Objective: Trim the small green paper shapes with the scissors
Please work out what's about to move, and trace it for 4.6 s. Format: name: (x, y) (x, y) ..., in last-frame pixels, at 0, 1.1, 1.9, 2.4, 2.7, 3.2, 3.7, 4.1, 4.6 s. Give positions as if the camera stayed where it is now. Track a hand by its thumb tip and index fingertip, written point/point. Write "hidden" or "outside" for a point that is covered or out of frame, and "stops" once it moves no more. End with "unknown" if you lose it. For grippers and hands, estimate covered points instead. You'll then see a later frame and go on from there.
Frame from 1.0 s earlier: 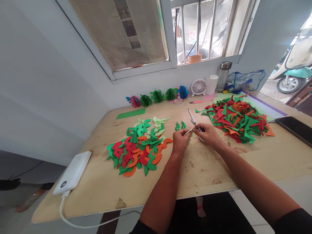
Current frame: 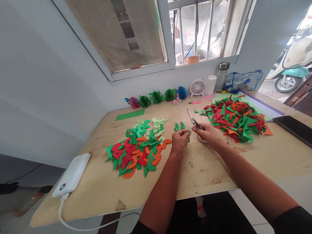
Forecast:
small black scissors with blue handles: (197, 125) (202, 122) (194, 129) stops
light green paper shape: (188, 136) (193, 134) (184, 128) (183, 128) (183, 128) (183, 129) (183, 127) stops
left hand: (193, 130)/(191, 134) (193, 133)/(192, 136) (184, 128)/(184, 130) (184, 128)/(183, 129) (183, 128)/(180, 127) (184, 130)/(185, 126) (186, 127)/(186, 126) stops
right hand: (192, 129)/(193, 132) (195, 124)/(199, 128) (190, 134)/(191, 138) (190, 138)/(189, 140) stops

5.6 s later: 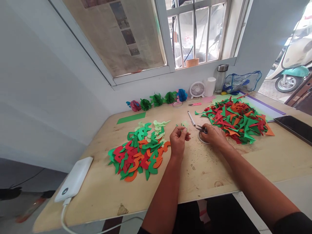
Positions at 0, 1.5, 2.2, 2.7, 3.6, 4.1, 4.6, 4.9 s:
light green paper shape: (184, 125) (191, 127) (188, 126) (191, 129) stops
left hand: (187, 128)/(186, 130) (193, 133)/(196, 132) (190, 132)/(191, 126) (193, 136)/(185, 121) (195, 133)/(196, 135) (193, 131)/(193, 134) stops
right hand: (203, 133)/(202, 130) (195, 129)/(198, 134) (197, 129)/(199, 130) (195, 129)/(196, 132) (196, 128)/(197, 130) (193, 129)/(196, 131) stops

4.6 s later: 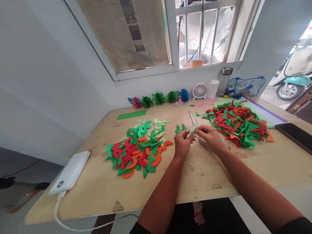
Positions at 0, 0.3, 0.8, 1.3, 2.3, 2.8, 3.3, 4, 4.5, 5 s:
light green paper shape: (193, 129) (194, 128) (196, 127) (199, 126) (201, 126) (200, 125) (202, 124) (205, 125) (207, 127) (201, 132)
right hand: (194, 131)/(196, 134) (194, 131)/(196, 134) (195, 132)/(195, 135) (196, 132)/(195, 135) (196, 132)/(194, 136) (197, 130)/(194, 133) (195, 130)/(196, 134) (200, 128)/(199, 131) (198, 126)/(199, 132) (200, 125)/(198, 130)

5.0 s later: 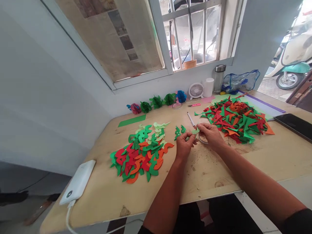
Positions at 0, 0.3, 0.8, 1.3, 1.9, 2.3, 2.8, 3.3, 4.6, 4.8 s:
light green paper shape: (195, 132) (197, 133) (198, 133) (198, 133) (179, 130) (182, 125) stops
light green curved paper shape: hidden hidden hidden hidden hidden hidden hidden hidden (169, 123) (184, 126)
light green curved paper shape: hidden hidden hidden hidden hidden hidden hidden hidden (169, 130) (182, 136)
left hand: (197, 134)/(196, 137) (198, 134)/(198, 138) (201, 136)/(200, 140) (199, 134)/(197, 133) (177, 131)/(176, 133) (180, 140)/(178, 133) (173, 126)/(174, 122) unknown

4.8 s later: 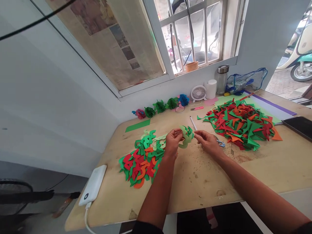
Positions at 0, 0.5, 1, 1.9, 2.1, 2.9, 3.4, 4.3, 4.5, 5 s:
light green curved paper shape: (186, 133) (183, 134) (190, 135) (190, 141) (191, 142) (192, 142) (192, 142) (189, 138) (184, 133) (184, 131)
light green curved paper shape: (184, 144) (189, 156) stops
left hand: (185, 133)/(183, 131) (179, 133)/(177, 132) (190, 135)/(189, 133) (188, 137)/(187, 139) (190, 138)/(189, 140) (190, 138)/(189, 139) (190, 138)/(189, 139) (190, 139)/(188, 140) (189, 138)/(183, 133) (190, 139)/(192, 137)
right hand: (195, 136)/(194, 135) (191, 146)/(194, 149) (192, 140)/(196, 147) (205, 130)/(205, 133) (207, 130)/(206, 132) (204, 133)/(204, 135) (205, 131)/(205, 133) (196, 130)/(198, 132) (194, 132)/(196, 135) (192, 134)/(193, 138)

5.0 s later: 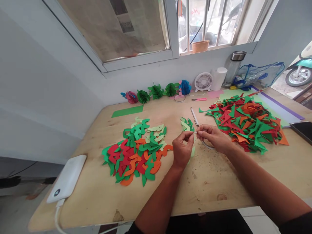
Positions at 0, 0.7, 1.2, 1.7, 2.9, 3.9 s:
left hand: (194, 136)/(195, 134) (193, 137)/(195, 137) (193, 136)/(194, 137) (192, 137)/(194, 137) (196, 140)/(198, 142) (199, 140)/(195, 133)
right hand: (197, 132)/(197, 135) (196, 133)/(196, 136) (196, 134)/(195, 136) (196, 134)/(195, 136) (197, 133)/(200, 137) (201, 130)/(198, 121)

